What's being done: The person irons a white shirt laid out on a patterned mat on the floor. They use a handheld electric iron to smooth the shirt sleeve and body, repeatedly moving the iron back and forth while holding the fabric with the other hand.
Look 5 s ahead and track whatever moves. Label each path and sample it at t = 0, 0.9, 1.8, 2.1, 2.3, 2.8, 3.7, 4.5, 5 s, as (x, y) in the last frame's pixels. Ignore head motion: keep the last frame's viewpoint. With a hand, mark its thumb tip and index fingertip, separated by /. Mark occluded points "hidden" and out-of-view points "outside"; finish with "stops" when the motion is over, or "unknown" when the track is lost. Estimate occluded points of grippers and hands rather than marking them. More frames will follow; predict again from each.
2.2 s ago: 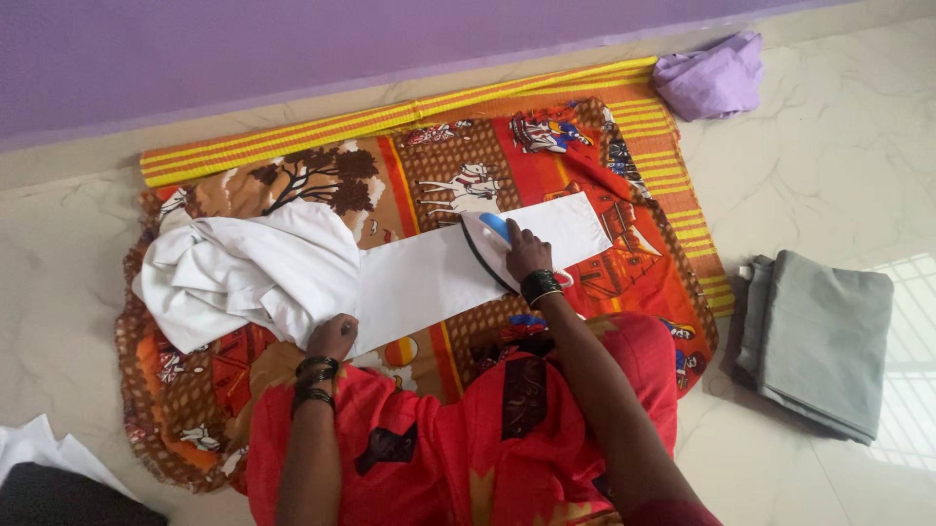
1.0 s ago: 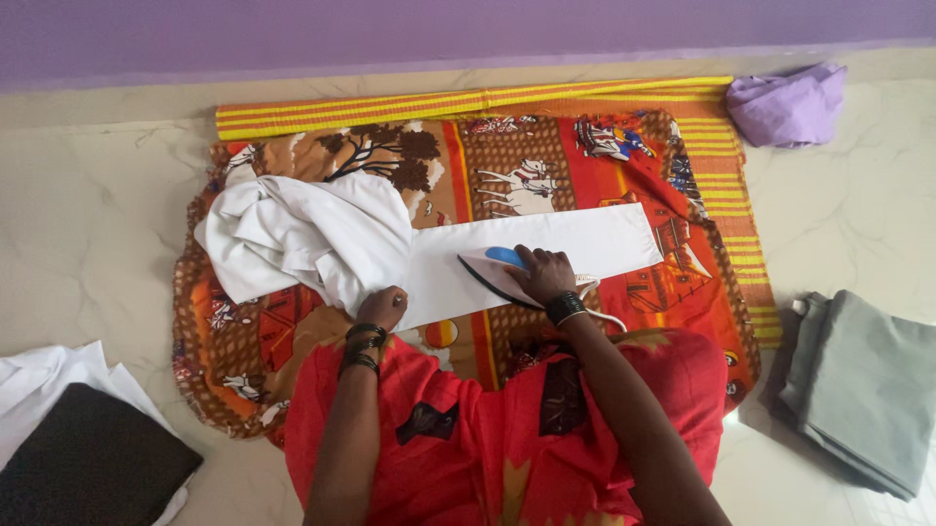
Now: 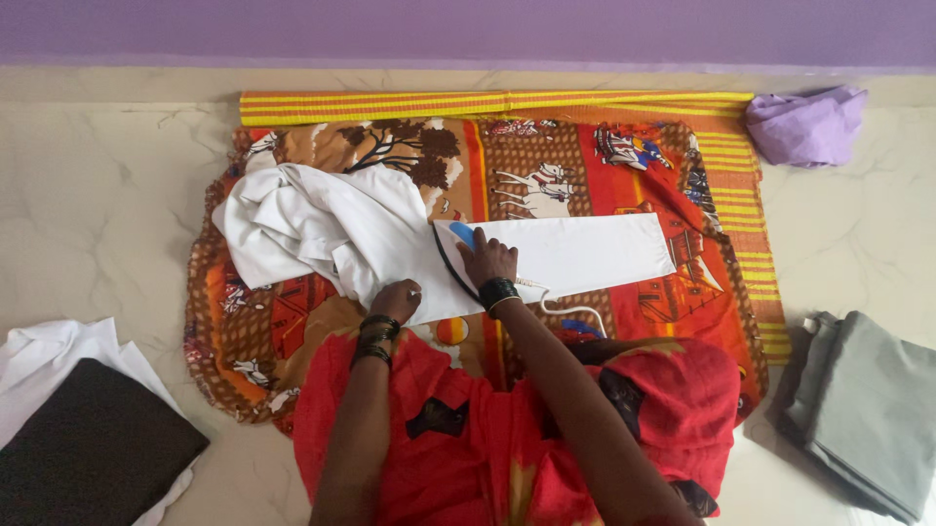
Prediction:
white and blue electric iron: (465, 260) (438, 304) (438, 309) (436, 275) (436, 253) (431, 292) (467, 270) (530, 235) (525, 288)
left hand: (418, 295)/(417, 289) (388, 262)/(397, 264) (392, 263)/(403, 271) (393, 262)/(403, 271) (394, 258)/(404, 268) (398, 263)/(408, 271) (399, 264)/(407, 277) stops
right hand: (458, 243)/(477, 234) (427, 299)/(450, 290) (433, 317)/(436, 277) (427, 271)/(439, 236) (430, 247)/(444, 214) (422, 295)/(436, 257) (462, 266)/(473, 226) (526, 230)/(549, 196) (524, 288)/(547, 250)

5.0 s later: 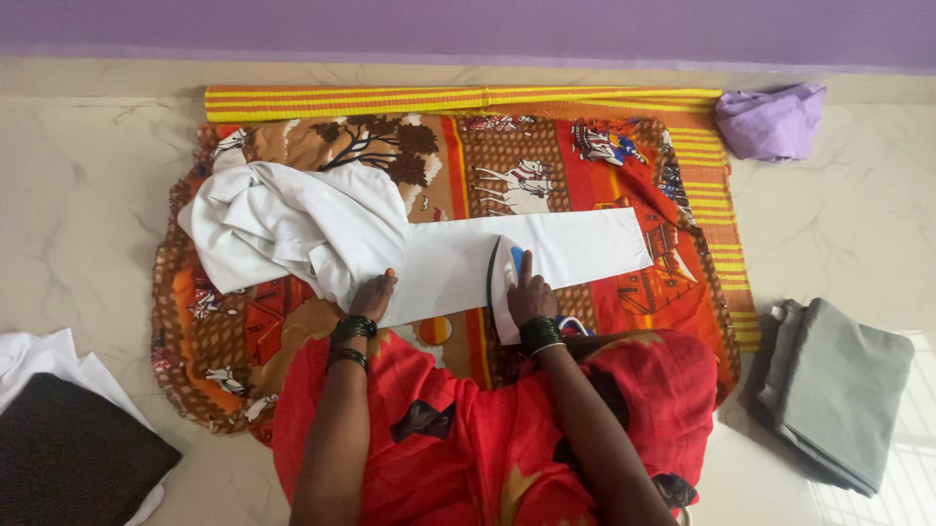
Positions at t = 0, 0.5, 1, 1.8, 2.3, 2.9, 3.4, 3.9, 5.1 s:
white and blue electric iron: (512, 288) (500, 266) (431, 265) (416, 282) (451, 262) (512, 260) (563, 247) (640, 246) (621, 252)
right hand: (510, 288)/(533, 250) (496, 256)/(526, 224) (419, 261)/(443, 222) (408, 277)/(426, 241) (448, 253)/(459, 217) (511, 254)/(523, 215) (565, 242)/(582, 208) (643, 231)/(675, 205) (621, 247)/(654, 219)

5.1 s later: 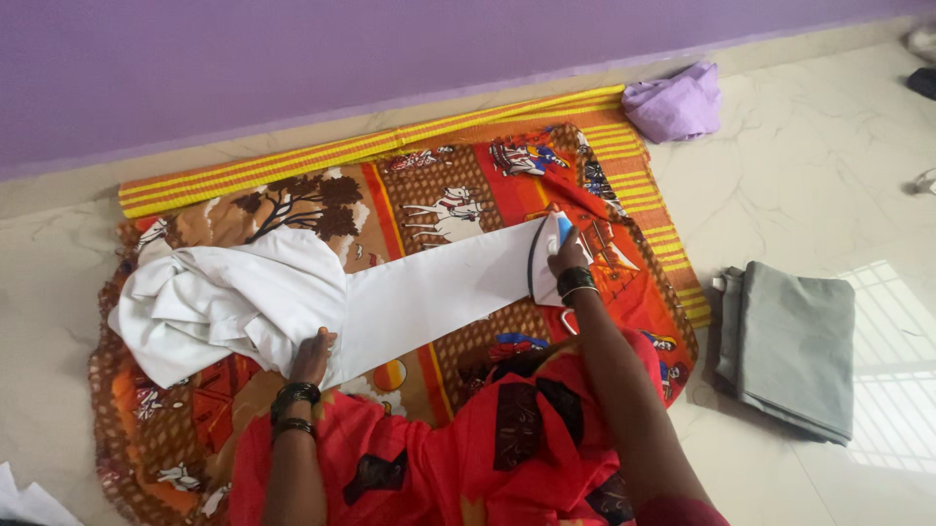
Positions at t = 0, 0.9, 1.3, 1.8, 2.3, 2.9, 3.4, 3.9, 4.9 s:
white and blue electric iron: (554, 259) (511, 258) (534, 266) (449, 307) (444, 300) (491, 269) (558, 258) (457, 286) (362, 343)
right hand: (553, 253)/(577, 220) (514, 258)/(530, 221) (528, 275)/(556, 236) (452, 320)/(461, 273) (448, 312)/(456, 265) (495, 276)/(508, 235) (560, 254)/(591, 222) (460, 292)/(469, 249) (359, 360)/(371, 310)

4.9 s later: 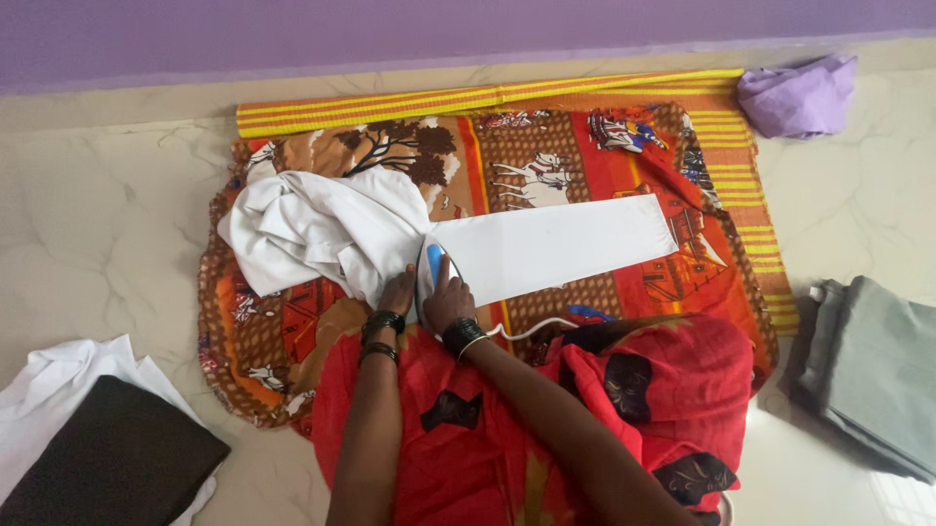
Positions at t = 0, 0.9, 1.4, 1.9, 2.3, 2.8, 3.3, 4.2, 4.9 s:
white and blue electric iron: (439, 283) (462, 253) (539, 244) (633, 236) (610, 248) (636, 226) (632, 249) (577, 234) (650, 246)
right hand: (433, 299)/(452, 254) (467, 260)/(458, 216) (545, 248)/(544, 203) (640, 233)/(653, 192) (613, 249)/(625, 203) (644, 224)/(657, 186) (629, 240)/(669, 207) (587, 234)/(584, 188) (656, 227)/(696, 205)

